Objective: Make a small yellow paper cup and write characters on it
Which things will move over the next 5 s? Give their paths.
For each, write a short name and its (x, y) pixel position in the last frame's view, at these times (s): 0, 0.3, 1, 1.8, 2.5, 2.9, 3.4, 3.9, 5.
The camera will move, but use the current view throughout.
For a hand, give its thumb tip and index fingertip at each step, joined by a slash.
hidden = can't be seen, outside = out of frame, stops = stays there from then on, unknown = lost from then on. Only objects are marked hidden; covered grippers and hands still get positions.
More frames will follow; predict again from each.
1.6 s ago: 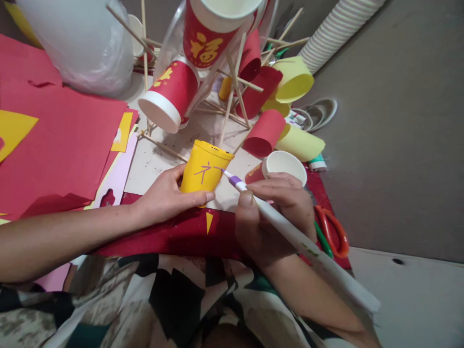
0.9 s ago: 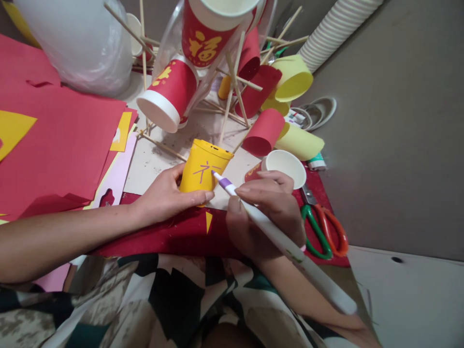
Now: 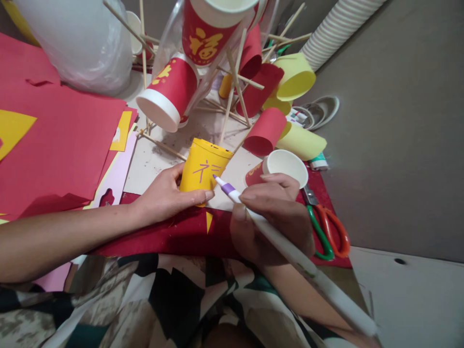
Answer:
white and purple marker: (283, 245) (271, 238) (276, 243) (278, 236) (289, 233) (291, 237) (285, 240) (286, 238) (288, 242)
right hand: (237, 203)/(243, 208) (230, 200)/(232, 202) (229, 202)/(232, 209) (232, 196)/(237, 201) (239, 195)/(244, 199) (240, 198)/(241, 206) (234, 203)/(240, 208) (236, 199)/(238, 204) (232, 204)/(237, 208)

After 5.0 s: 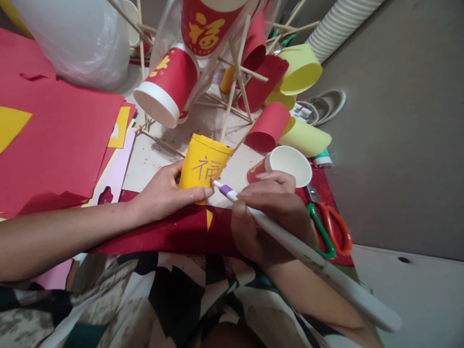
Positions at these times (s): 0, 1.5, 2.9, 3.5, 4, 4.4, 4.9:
yellow paper cup: (204, 165) (204, 165) (203, 165) (202, 164) (213, 167) (219, 176) (212, 168)
white and purple marker: (291, 243) (293, 239) (291, 235) (307, 243) (322, 213) (295, 196) (290, 211)
left hand: (214, 195)/(211, 174) (217, 194)/(210, 174) (218, 192)/(211, 173) (216, 191)/(208, 169) (211, 184)/(208, 165) (217, 196)/(213, 172) (217, 202)/(200, 140)
right hand: (233, 202)/(238, 207) (239, 199)/(241, 207) (239, 197)/(241, 202) (251, 204)/(256, 206) (281, 186)/(325, 163) (261, 173)/(280, 153) (249, 181)/(275, 165)

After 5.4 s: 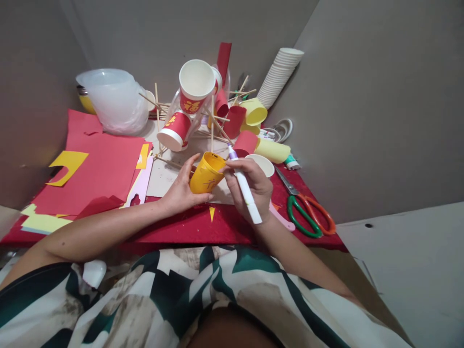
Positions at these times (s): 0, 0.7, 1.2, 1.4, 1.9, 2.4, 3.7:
white and purple marker: (244, 186) (274, 179) (260, 186) (250, 186) (246, 186) (261, 182) (251, 188)
left hand: (215, 199)/(200, 155) (214, 195)/(209, 165) (213, 196)/(196, 144) (215, 200)/(198, 147) (214, 201)/(198, 151) (210, 195)/(209, 166) (212, 206)/(216, 175)
right hand: (225, 175)/(226, 165) (252, 169)/(261, 153) (230, 183)/(250, 161) (223, 183)/(237, 163) (224, 177)/(229, 163) (236, 171)/(243, 157) (227, 179)/(233, 161)

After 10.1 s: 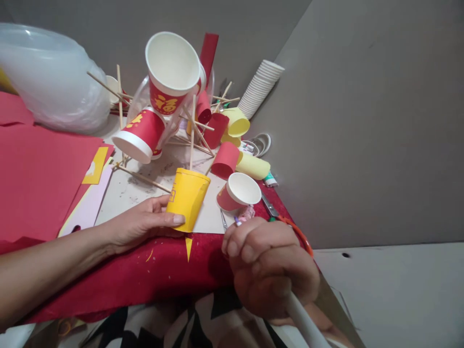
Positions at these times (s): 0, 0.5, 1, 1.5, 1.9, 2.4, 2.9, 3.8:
white and purple marker: (287, 298) (276, 278) (280, 294) (260, 288) (267, 289) (260, 270) (253, 254) hidden
right hand: (274, 282)/(246, 279) (249, 256)/(236, 255) (261, 279)/(241, 278) (238, 271)/(226, 276) (250, 277)/(234, 273) unknown

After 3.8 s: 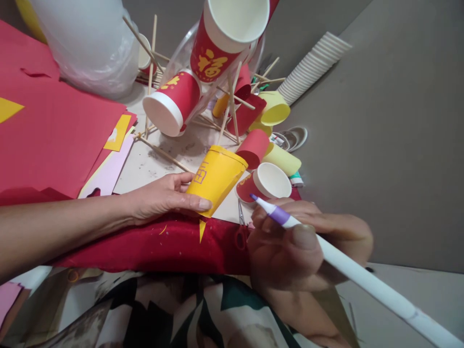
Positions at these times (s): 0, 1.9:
left hand: (216, 207)/(217, 186) (212, 194)/(220, 184)

